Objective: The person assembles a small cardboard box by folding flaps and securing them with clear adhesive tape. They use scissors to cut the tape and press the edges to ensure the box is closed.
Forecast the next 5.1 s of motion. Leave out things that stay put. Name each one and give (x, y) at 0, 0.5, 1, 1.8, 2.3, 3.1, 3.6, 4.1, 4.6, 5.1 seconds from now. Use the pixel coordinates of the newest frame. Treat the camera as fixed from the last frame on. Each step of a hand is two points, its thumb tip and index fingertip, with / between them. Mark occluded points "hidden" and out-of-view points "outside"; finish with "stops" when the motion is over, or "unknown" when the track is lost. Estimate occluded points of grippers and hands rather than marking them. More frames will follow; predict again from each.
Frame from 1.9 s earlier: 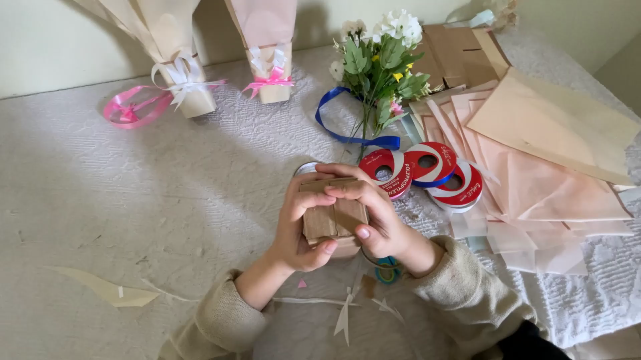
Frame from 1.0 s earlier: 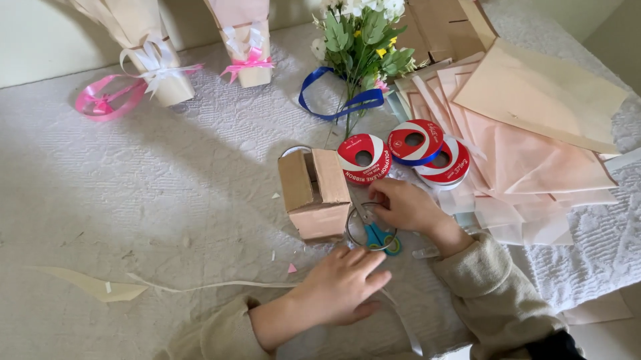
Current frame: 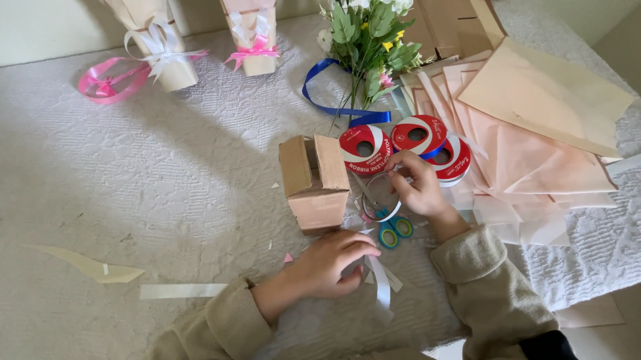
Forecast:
small brown cardboard box: (314, 183) (314, 183) (314, 183) (321, 133) (309, 162) (333, 175) (320, 199) (334, 180) (327, 181) (305, 199)
thin clear tape roll: (381, 198) (369, 210) (359, 206) (359, 223) stops
white tape roll: (293, 146) (293, 146) (293, 146) (273, 152) (253, 160) (276, 175) (242, 176) (334, 185) (330, 181) (365, 168)
short white tape backing strip: (381, 281) (346, 238) (346, 238) (346, 238) (346, 238) (346, 238) hidden hidden hidden hidden
left hand: (360, 268)/(377, 254) (379, 284)/(392, 262) (257, 168)/(265, 157) (286, 168)/(285, 161) (290, 168)/(262, 148) (305, 219)/(288, 164) (259, 220)/(268, 170) (349, 236)/(346, 223) (342, 225)/(346, 216) (343, 239)/(287, 166)
right hand: (394, 171)/(389, 171) (368, 199)/(374, 208) (360, 199)/(363, 188) (355, 177)/(362, 188) (364, 155)/(358, 148) (336, 221)/(327, 183) (326, 244)/(315, 207) (340, 249)/(314, 191) (383, 192)/(351, 178) (426, 181)/(420, 192)

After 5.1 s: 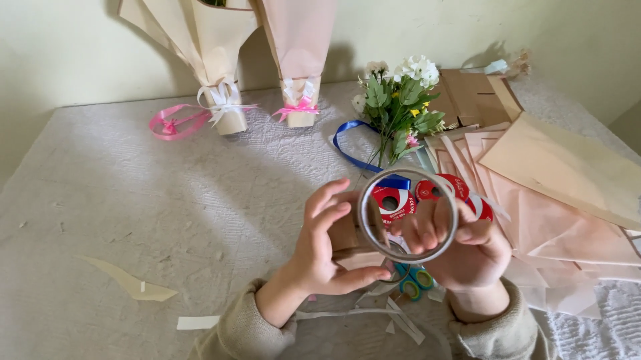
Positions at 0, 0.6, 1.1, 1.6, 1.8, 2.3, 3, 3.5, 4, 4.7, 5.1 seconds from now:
small brown cardboard box: (353, 235) (361, 245) (362, 249) (364, 245) (363, 248) (365, 249) (363, 255) (362, 252) (363, 244) (365, 260) (365, 255)
white tape roll: (408, 214) (382, 212) (380, 228) (383, 226) (383, 233) (387, 234) (377, 235) (378, 235) (412, 222) (391, 263) (398, 294)
left hand: (382, 275)/(344, 205) (385, 277)/(364, 205) (393, 258)/(377, 204) (397, 261)/(367, 193) (398, 264)/(372, 196) (395, 255)/(377, 202) (408, 293)/(368, 193) (403, 270)/(372, 196) (399, 277)/(368, 192) (388, 307)/(396, 224) (395, 336)/(401, 228)
right hand: (459, 230)/(454, 239) (402, 245)/(392, 258) (400, 257)/(392, 263) (399, 244)/(392, 252) (413, 260)/(407, 261) (408, 253)/(403, 258) (392, 256)/(393, 261) (390, 268)/(384, 265) (423, 250)/(418, 237) (398, 264)/(403, 230) (413, 282)/(395, 276)

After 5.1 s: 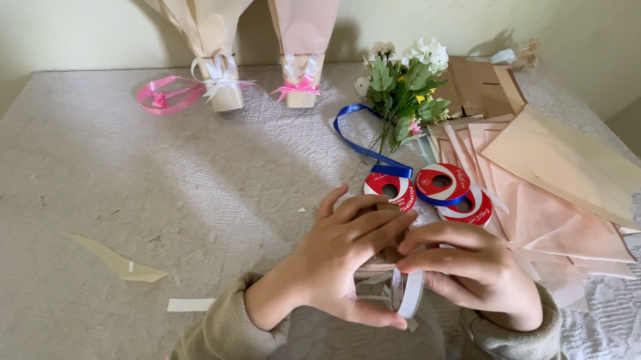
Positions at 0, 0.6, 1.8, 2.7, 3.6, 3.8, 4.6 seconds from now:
small brown cardboard box: (375, 245) (366, 239) (369, 223) (360, 215) stops
white tape roll: (408, 286) (376, 274) (379, 270) (388, 272) (382, 268) stops
left hand: (403, 329)/(414, 218) (360, 284)/(394, 234) (360, 254)/(380, 230) (390, 278)/(384, 251) (381, 271)/(370, 248) (377, 268)/(366, 247) (376, 265)/(366, 247)
right hand: (424, 274)/(404, 267) (422, 284)/(400, 267) (418, 282)/(411, 289) (423, 293)/(420, 301) (415, 280)/(412, 289) (422, 278)/(414, 287) (420, 278)/(416, 286)

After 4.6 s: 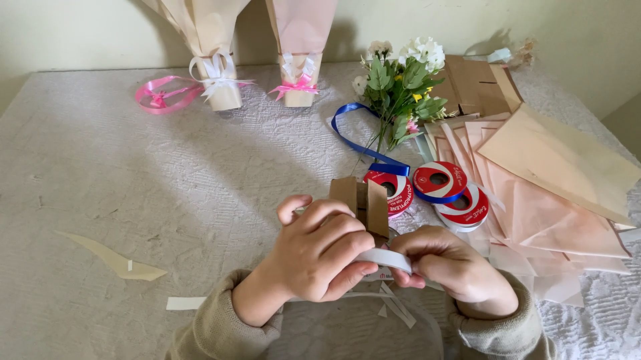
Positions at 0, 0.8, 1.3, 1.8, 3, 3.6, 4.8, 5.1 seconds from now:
white tape roll: (376, 264) (375, 263) (375, 263) (372, 261) (373, 262) (371, 262) (379, 280) (384, 309)
left hand: (374, 261)/(364, 245) (371, 257)/(362, 244) (371, 257)/(361, 242) (371, 258)/(361, 243) (369, 257)/(359, 242) (367, 259)/(359, 242) (383, 323)/(371, 281) outside/(399, 279)
right hand: (418, 275)/(414, 283) (411, 277)/(404, 283) (408, 264)/(408, 283) (409, 270)/(405, 282) (407, 265)/(404, 283) (403, 264)/(398, 279) (415, 269)/(395, 268) (435, 302)/(422, 294)

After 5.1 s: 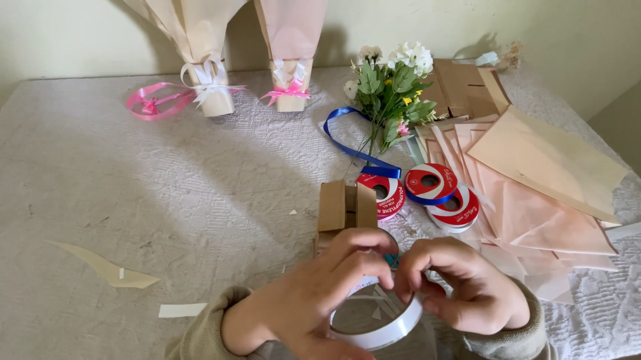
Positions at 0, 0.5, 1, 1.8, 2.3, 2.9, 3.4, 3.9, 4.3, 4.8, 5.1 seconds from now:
white tape roll: (376, 310) (383, 301) (377, 285) (379, 286) (383, 328) (360, 334) (354, 329) (359, 328) (392, 320) (374, 305) (356, 282)
left hand: (369, 359)/(389, 279) (389, 357)/(401, 268) (400, 346)/(396, 267) (402, 335)/(391, 275) (372, 353)/(429, 304) outside/(411, 321) outside/(400, 319) outside/(405, 310) (344, 279)/(361, 242) (359, 252)/(351, 204) (354, 256)/(340, 215)
right hand: (426, 302)/(413, 293) (422, 283)/(423, 274) (425, 283)/(420, 269) (421, 268)/(424, 264) (430, 251)/(433, 262) (419, 292)/(409, 276) (428, 310)/(411, 303) (438, 314)/(415, 309) (401, 326)/(402, 324) (388, 301)/(386, 299) (385, 268)/(378, 264)

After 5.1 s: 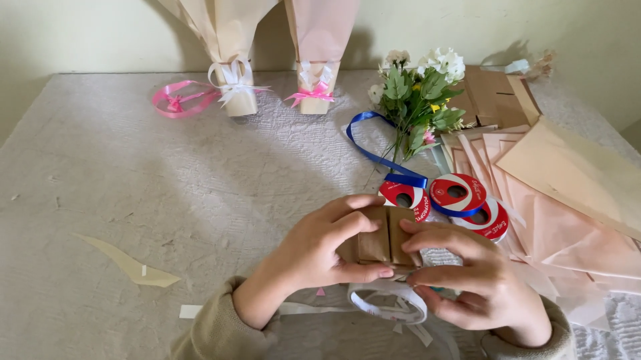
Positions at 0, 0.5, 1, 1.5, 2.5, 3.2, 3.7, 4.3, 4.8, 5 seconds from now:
white tape roll: (388, 302) (396, 300) (398, 296) (397, 291) (383, 293) (395, 313) (427, 307) (427, 319) (409, 329) (400, 338)
left hand: (387, 274)/(373, 230) (382, 282)/(376, 240) (391, 273)/(388, 232) (416, 325)/(388, 245) (367, 263)/(370, 248) (355, 285)/(369, 269) outside/(422, 324) outside outside/(396, 329) (389, 356)/(393, 306)
right hand: (420, 290)/(412, 284) (417, 297)/(409, 293) (419, 285)/(408, 280) (406, 265)/(404, 259) (428, 250)/(420, 244) (424, 239)/(414, 233) (463, 206)/(451, 210) (451, 222)/(440, 226) (444, 234)/(434, 237) (454, 234)/(443, 230)

